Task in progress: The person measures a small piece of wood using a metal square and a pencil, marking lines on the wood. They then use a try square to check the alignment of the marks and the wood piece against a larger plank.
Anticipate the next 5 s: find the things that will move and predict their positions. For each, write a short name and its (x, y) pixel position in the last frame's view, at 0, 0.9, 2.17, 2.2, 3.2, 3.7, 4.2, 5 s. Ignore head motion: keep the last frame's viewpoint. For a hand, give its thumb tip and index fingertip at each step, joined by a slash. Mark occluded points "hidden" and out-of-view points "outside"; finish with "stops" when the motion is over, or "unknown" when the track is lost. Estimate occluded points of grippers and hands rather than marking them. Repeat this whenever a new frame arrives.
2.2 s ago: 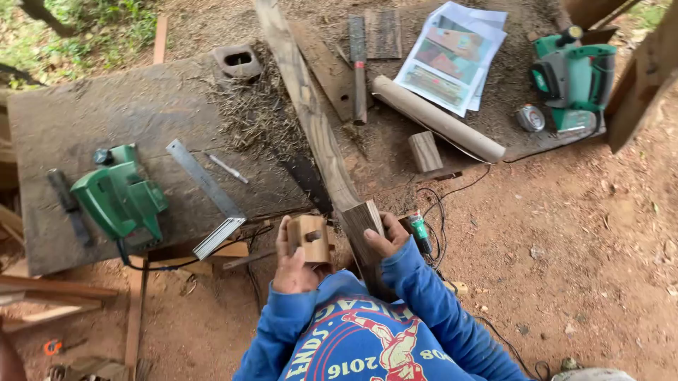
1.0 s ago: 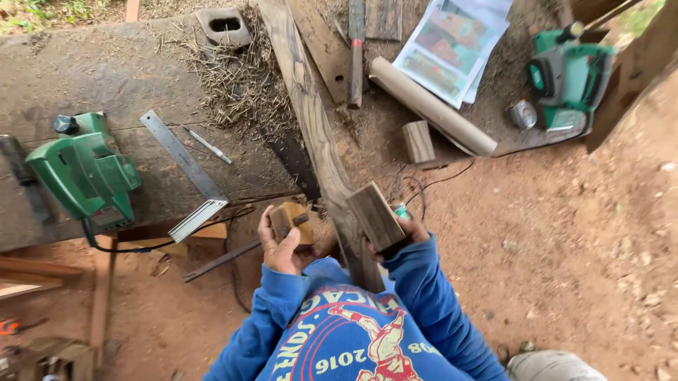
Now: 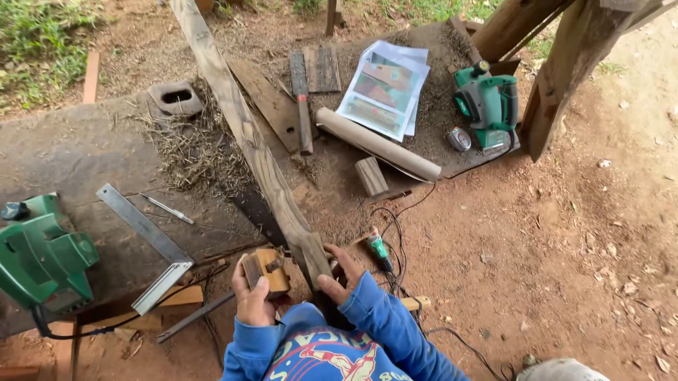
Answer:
wooden marking gauge: (266, 272) (266, 268) (232, 214) (228, 222) (252, 245) (278, 267) (279, 273) (276, 294)
small wood block: (314, 261) (309, 268) (298, 264) (299, 271) (309, 258) (306, 250) (303, 253) (301, 254)
left hand: (262, 279)/(244, 254) (268, 276)/(245, 251) (251, 221)/(219, 207) (246, 217)/(215, 203) (259, 251)/(237, 224) (284, 280)/(266, 246) (289, 284)/(266, 253) (285, 307)/(266, 272)
right hand: (323, 280)/(326, 246) (306, 297)/(324, 238) (295, 301)/(301, 238) (295, 302)/(301, 240) (330, 276)/(313, 243) (312, 285)/(312, 220) (308, 284)/(307, 223) (305, 280)/(303, 218)

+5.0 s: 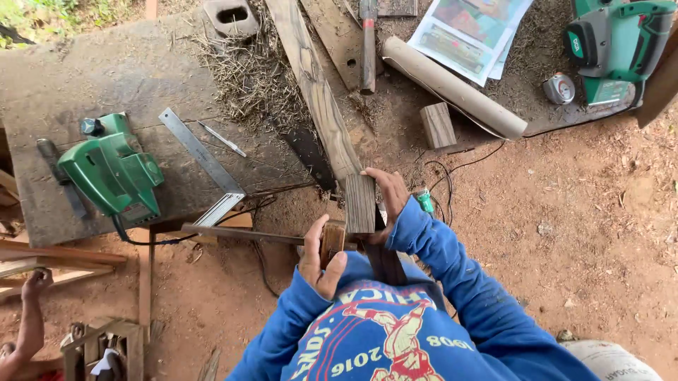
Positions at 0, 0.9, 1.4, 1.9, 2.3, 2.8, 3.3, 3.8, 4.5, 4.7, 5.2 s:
wooden marking gauge: (332, 241) (270, 149) stops
small wood block: (360, 203) (366, 221) (367, 222) (368, 223) (373, 223) (373, 230) (352, 210) (351, 209) (353, 207) (353, 206) (359, 201)
metal try square: (209, 161) (209, 161) (209, 161) (195, 172) (149, 183) (360, 191) (359, 195) (355, 193) (349, 189) (349, 188) (356, 185)
white pen: (222, 139) (225, 139) (226, 139) (223, 200) (259, 215) (321, 241) (333, 230) (330, 230) (262, 231) (257, 232) (300, 227)
left hand: (340, 255)/(323, 217) (242, 136)/(237, 122) (222, 144)/(216, 145) (230, 208)/(215, 199) (166, 240)/(167, 240) (348, 247)/(345, 238) (365, 246)/(361, 231) (366, 246)/(364, 232) (287, 217)/(305, 239) (291, 223)/(300, 222) (346, 215)/(345, 209)
right hand: (361, 231)/(368, 165) (360, 232)/(383, 208) (358, 235)/(384, 208) (364, 238)/(384, 209) (368, 238)/(389, 212) (363, 274)/(391, 205) (365, 262)/(360, 215) (366, 260)/(361, 215) (367, 261)/(363, 213) stops

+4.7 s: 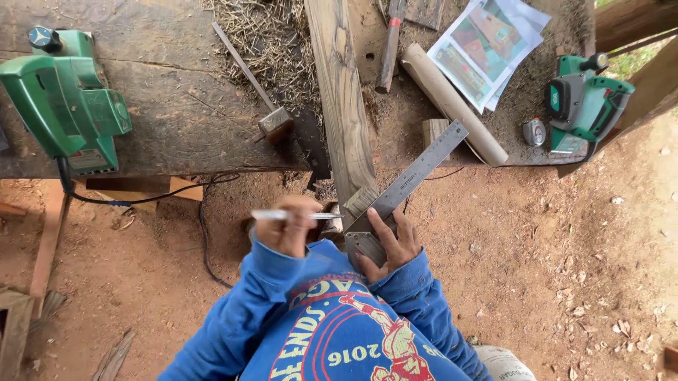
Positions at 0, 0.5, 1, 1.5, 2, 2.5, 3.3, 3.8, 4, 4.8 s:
small wood block: (361, 202) (368, 199) (367, 199) (365, 202) (377, 219) (377, 212) (359, 207) (359, 206) (361, 208) (368, 209)
metal try square: (400, 187) (407, 185) (404, 183) (408, 182) (368, 183) (350, 164) (400, 193) (398, 190) (400, 192) (404, 188)
white pen: (293, 215) (348, 217) (342, 212) (333, 204) (307, 206) (291, 212) (355, 219) (347, 227) (282, 212) (340, 224)
left hand: (303, 209)/(312, 210) (364, 211)/(367, 205) (360, 207)/(358, 204) (346, 211)/(338, 214) (322, 225)/(327, 225) (309, 226)/(313, 233) (364, 244)/(363, 252) (364, 245)/(365, 246) (300, 210)/(307, 213) (361, 216)/(363, 213)
right hand: (362, 259)/(373, 212) (364, 258)/(376, 211) (366, 259)/(375, 211) (368, 258)/(377, 210) (388, 239)/(404, 203) (377, 229)/(398, 208) (368, 267)/(374, 218) (369, 263)/(373, 218) stops

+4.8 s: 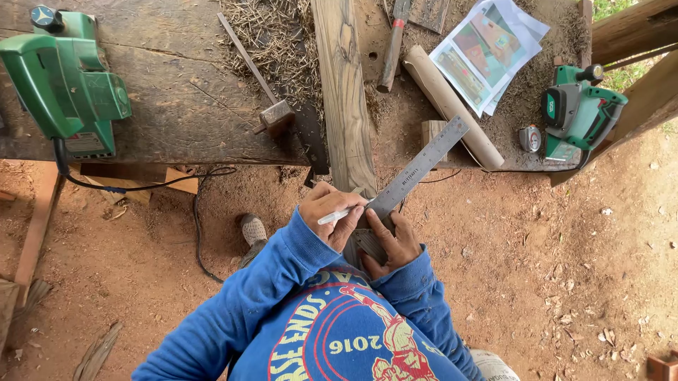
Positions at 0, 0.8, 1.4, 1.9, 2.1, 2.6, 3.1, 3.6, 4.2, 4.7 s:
small wood block: (366, 203) (370, 210) (372, 212) (360, 193) (359, 192) (359, 193) (359, 193) (373, 208) (372, 212) (379, 200)
metal try square: (404, 181) (352, 162) (369, 177) (393, 184) (393, 181) (393, 182) (395, 180) (401, 179) (389, 178) (314, 139)
white pen: (339, 214) (288, 193) (315, 204) (342, 205) (343, 205) (344, 208) (302, 194) (348, 203) (340, 196) (244, 192)
left hand: (360, 207)/(362, 204) (309, 214)/(315, 212) (330, 223)/(332, 226) (355, 227)/(355, 232) (356, 226)/(354, 234) (356, 229)/(357, 235) (323, 192)/(325, 190) (364, 199)/(365, 196) (351, 224)/(351, 223) (277, 205)/(284, 210)
right hand: (368, 257)/(372, 212) (400, 224)/(406, 198) (379, 227)/(390, 201) (357, 250)/(372, 207) (360, 249)/(372, 206) (361, 249)/(372, 208) (361, 250)/(372, 209) (361, 250)/(374, 208) (375, 246)/(387, 206) (377, 222)/(396, 203)

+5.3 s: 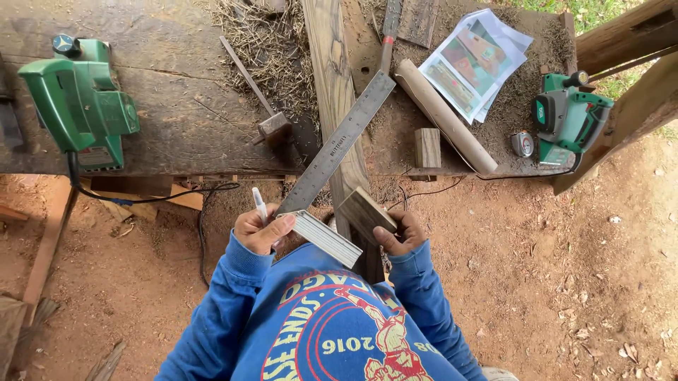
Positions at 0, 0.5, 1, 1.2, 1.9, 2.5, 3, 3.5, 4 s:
small wood block: (368, 215) (367, 210) (377, 223) (377, 223) (360, 209) (356, 200) (361, 194) stops
metal try square: (326, 161) (333, 154) (385, 196) (359, 210) (349, 223) (356, 212) (366, 203) stops
white pen: (260, 205) (276, 212) (326, 221) (305, 245) (300, 252) (325, 225) (336, 202) (341, 198) (342, 199)
left hand: (289, 219)/(292, 223) (313, 218)/(315, 218) (316, 210)/(315, 179) (306, 238)/(307, 233) (305, 256)/(303, 259) (324, 224)/(322, 223) (358, 192)/(360, 185) (363, 189)/(367, 182) (364, 191)/(368, 182)
right hand: (375, 232)/(387, 216) (361, 264)/(388, 196) (446, 217)/(411, 214) (400, 219)/(399, 205) (364, 241)/(379, 199) (365, 237)/(373, 198) (370, 234)/(377, 196) stops

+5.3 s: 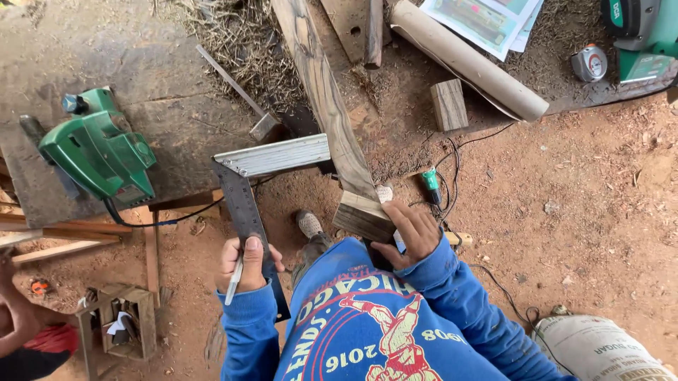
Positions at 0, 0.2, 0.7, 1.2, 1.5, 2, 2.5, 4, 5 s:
wooden marking gauge: (266, 128) (266, 128) (266, 128) (266, 128) (266, 128) (266, 128) (266, 128) (285, 123) (235, 65)
small wood block: (363, 217) (363, 223) (363, 232) (347, 256) (341, 275) (364, 259) (384, 217) (339, 182) (334, 179)
metal try square: (243, 203) (228, 227) (168, 261) (132, 181) (147, 165) (155, 135) stops
white pen: (234, 278) (236, 282) (223, 272) (167, 195) (169, 172) (178, 182) (207, 124) hidden hidden
left hand: (251, 240)/(259, 245) (252, 242)/(261, 248) (235, 240)/(242, 242) (195, 187)/(171, 183) (187, 174)/(166, 161) (194, 174)/(184, 166) (223, 150)/(219, 128) (296, 144)/(298, 93) (260, 82)/(232, 34)
right hand: (375, 245)/(388, 204) (379, 250)/(384, 209) (381, 252)/(380, 218) (364, 271)/(363, 268) (347, 290)/(355, 294) (369, 258)/(399, 260) (361, 248)/(389, 214) (332, 206)/(361, 180) (327, 206)/(356, 179)

